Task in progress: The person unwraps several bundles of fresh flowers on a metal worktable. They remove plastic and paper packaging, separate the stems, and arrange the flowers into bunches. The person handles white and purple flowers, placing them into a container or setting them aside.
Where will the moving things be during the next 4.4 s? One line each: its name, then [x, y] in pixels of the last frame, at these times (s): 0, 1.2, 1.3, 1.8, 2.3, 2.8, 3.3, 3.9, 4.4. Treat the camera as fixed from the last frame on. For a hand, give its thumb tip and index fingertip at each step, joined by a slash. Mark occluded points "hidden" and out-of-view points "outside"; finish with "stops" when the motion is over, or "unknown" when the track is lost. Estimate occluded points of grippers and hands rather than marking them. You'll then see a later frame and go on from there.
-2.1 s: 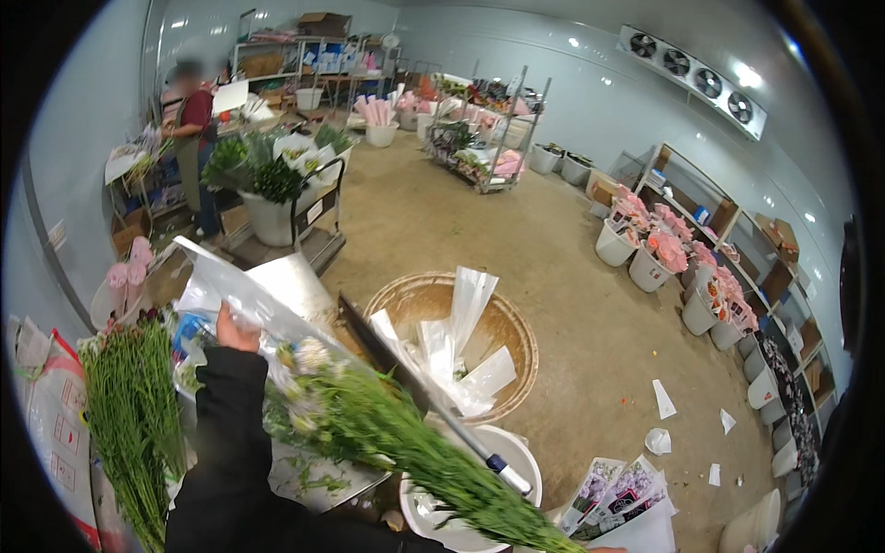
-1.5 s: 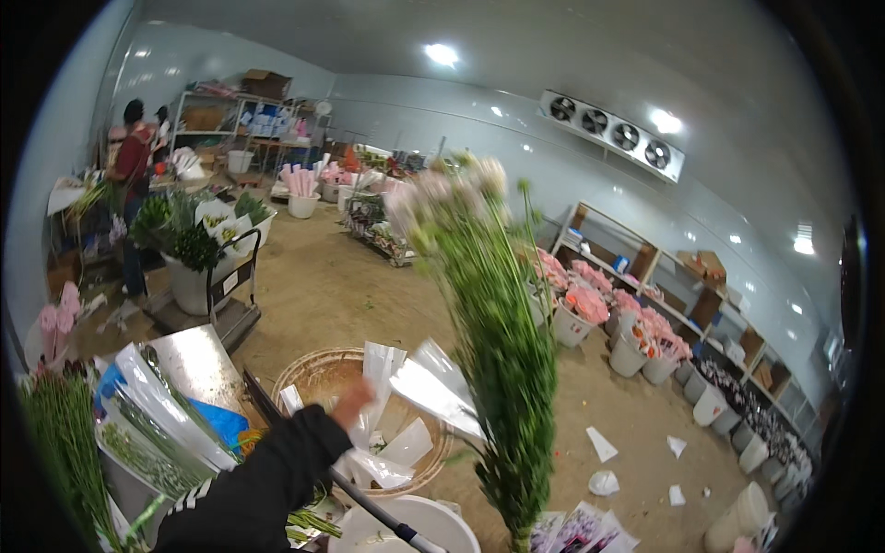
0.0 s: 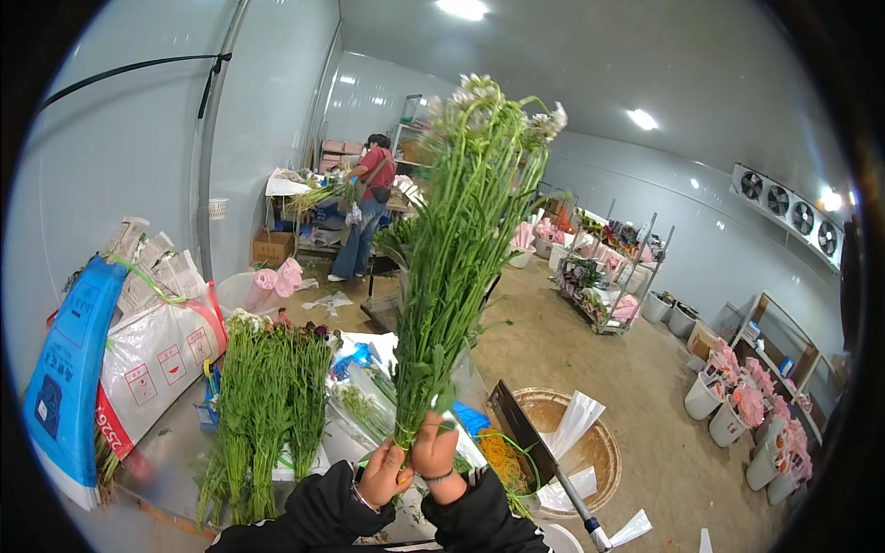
bunch of pale pinkish-white flowers: [456, 256] [499, 245] [506, 246] [536, 257] [533, 245] [542, 271] [527, 269] stops
left hand: [395, 445]/[417, 448] [433, 426]/[436, 417] [446, 432]/[444, 420] [474, 463]/[477, 459] [475, 463]/[479, 458] [474, 465]/[479, 453] [474, 459]/[480, 446] [464, 453]/[475, 447] [457, 447]/[464, 449]
right hand: [426, 415]/[418, 428] [567, 411]/[582, 405] [562, 405]/[583, 386] [479, 418]/[492, 381] [517, 401]/[514, 402] [496, 437]/[499, 442] [538, 400]/[555, 377] [511, 416]/[534, 398] [472, 464]/[477, 467]

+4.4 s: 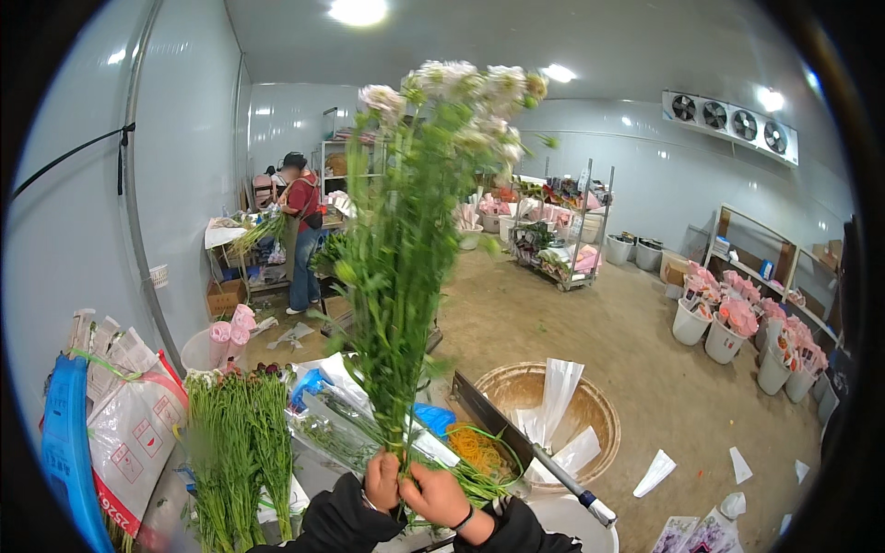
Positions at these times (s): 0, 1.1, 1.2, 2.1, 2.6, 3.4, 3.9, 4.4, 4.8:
bunch of pale pinkish-white flowers: [412, 256] [387, 257] [394, 259] [423, 244] [424, 251] [429, 255] [412, 274] [407, 260] [436, 267]
left hand: [390, 460]/[405, 458] [394, 452]/[401, 451] [405, 459]/[407, 452] [415, 460]/[403, 432] [393, 452]/[394, 431] [398, 462]/[383, 436] [380, 461]/[390, 440] [366, 445]/[378, 430] [385, 455]/[386, 433]
right hand: [409, 474]/[420, 475] [517, 409]/[537, 378] [439, 426]/[465, 385] [402, 397]/[413, 383] [400, 445]/[410, 446] [407, 398]/[422, 394] [406, 401]/[409, 372] [461, 458]/[456, 439] [398, 441]/[417, 400]

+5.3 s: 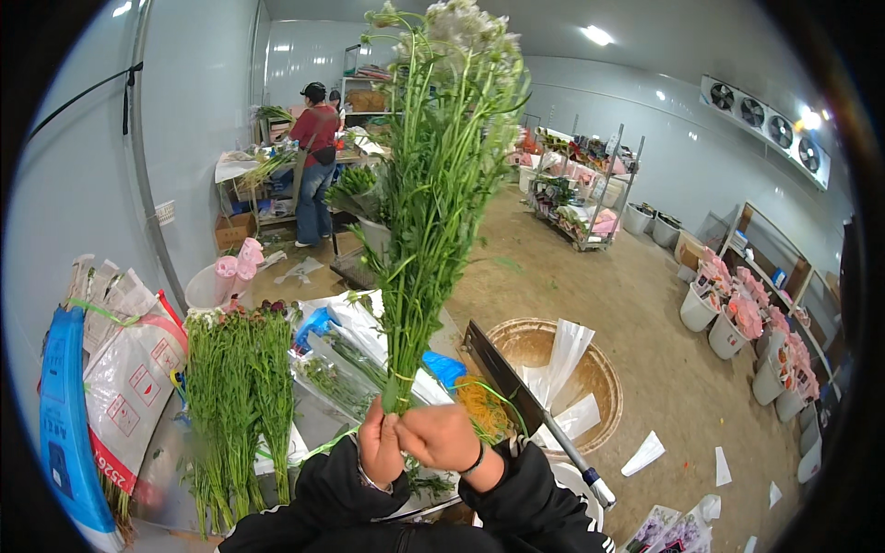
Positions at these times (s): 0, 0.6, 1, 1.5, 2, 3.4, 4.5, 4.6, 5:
bunch of pale pinkish-white flowers: [436, 207] [433, 206] [281, 321] [273, 389] [302, 387] stops
bunch of white flowers with green buds: [346, 393] [346, 393] [346, 393] [361, 403] [395, 363] [545, 402] [703, 342] [718, 324] [692, 245]
clear and white plastic flower sleeve: [335, 384] [335, 384] [335, 384] [335, 384] [374, 356] [431, 360] [585, 361] [544, 385] [544, 385]
left hand: [396, 417]/[399, 392] [392, 417]/[373, 387] [293, 482]/[274, 462] [284, 487]/[262, 470] [410, 473]/[385, 434] [346, 397]/[342, 382] [575, 415]/[583, 399] [572, 450]/[581, 437] [547, 424]/[559, 429]
right hand: [406, 421]/[420, 425] [432, 437]/[432, 432] [598, 418]/[618, 404] [461, 471]/[465, 451] [465, 500]/[467, 482] [601, 538]/[604, 532] [609, 508]/[614, 501] [611, 491]/[618, 479] [560, 419]/[593, 386]

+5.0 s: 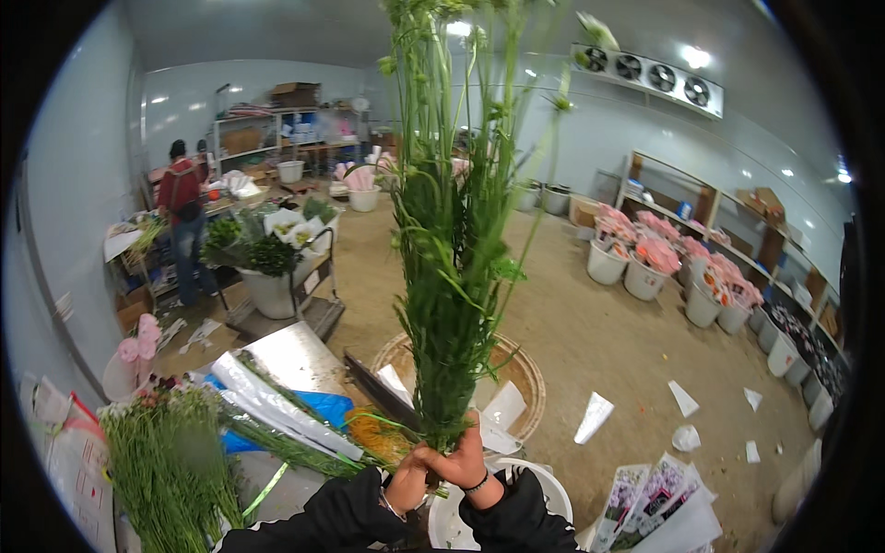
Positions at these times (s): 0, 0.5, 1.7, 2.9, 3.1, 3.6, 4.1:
bunch of white flowers with green buds: [449, 228] [303, 244] [305, 233] [237, 233] [223, 235] [208, 232] [224, 245]
left hand: [418, 451]/[439, 451] [309, 451]/[346, 453] [297, 446]/[333, 464] [309, 452]/[332, 459] [300, 468]/[327, 463] [297, 458]/[300, 433] [285, 474]/[294, 456]
right hand: [421, 448]/[451, 403] [351, 462]/[353, 454] [329, 401]/[332, 381] [297, 413]/[301, 398] [295, 424]/[299, 418] [257, 423]/[269, 380] [280, 421]/[288, 422]

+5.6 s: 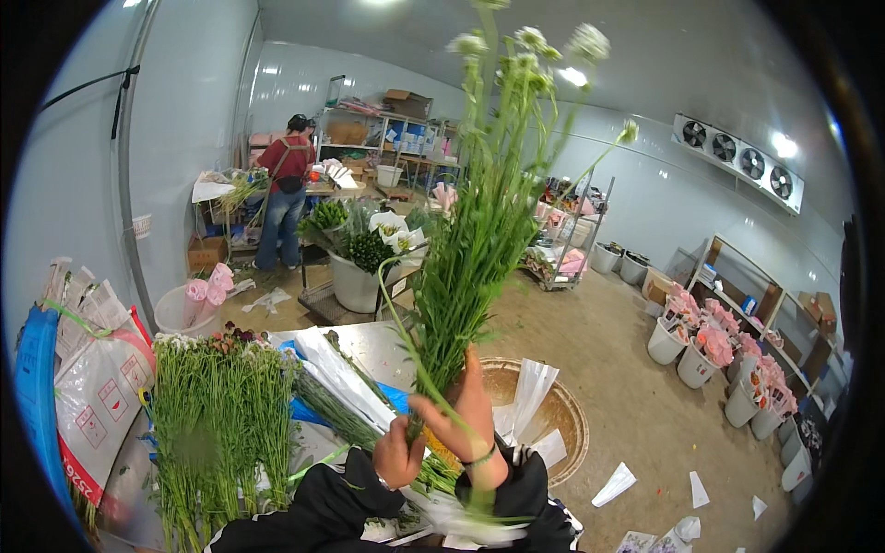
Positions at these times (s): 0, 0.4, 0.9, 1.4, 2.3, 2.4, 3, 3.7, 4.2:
bunch of white flowers with green buds: [477, 249] [450, 278] [439, 300] [416, 320] [260, 391] [261, 388] [275, 429] [277, 417] [277, 417]
bunch of purple flowers: [339, 412] [339, 412] [339, 412] [339, 412] [339, 412] [339, 412] [339, 412] [360, 441] [386, 460]
clear and white plastic flower sleeve: [326, 387] [326, 387] [326, 387] [326, 387] [326, 387] [326, 387] [326, 387] [344, 414] [345, 421]
left hand: [427, 438]/[415, 418] [419, 448]/[419, 432] [400, 467]/[392, 448] [403, 480]/[383, 459] [278, 499]/[279, 502] [276, 497]/[276, 501] [275, 514]/[243, 492] [389, 493]/[373, 484] [336, 434]/[328, 437]
right hand: [423, 407]/[472, 351] [467, 388]/[513, 354] [459, 380]/[464, 372] [444, 387]/[448, 377] [346, 321]/[331, 299] [347, 305]/[329, 274] [448, 495]/[449, 478] [421, 531]/[423, 519] [447, 547]/[447, 526]

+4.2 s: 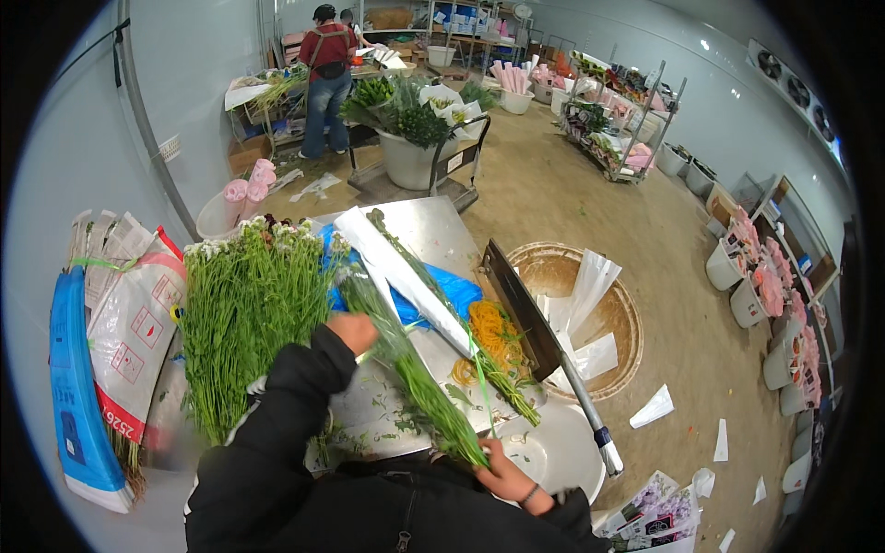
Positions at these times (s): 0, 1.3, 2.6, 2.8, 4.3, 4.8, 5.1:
bunch of purple flowers: [412, 371] [615, 142] [421, 6] [411, 32] [414, 49] [433, 31] [483, 30]
clear and white plastic flower sleeve: [376, 315] [436, 400] [370, 533] stops
left hand: [366, 330]/[358, 334] [454, 418]/[455, 389] [438, 368]/[436, 369] [415, 371]/[430, 366] [410, 367]/[411, 338] [422, 353]/[411, 324] [450, 363]/[432, 322]
right hand: [477, 467]/[480, 442] [486, 348]/[508, 319] [412, 291]/[444, 233] [440, 273]/[442, 279] [421, 292]/[440, 292] [525, 322]/[555, 260] [430, 319]/[479, 237]

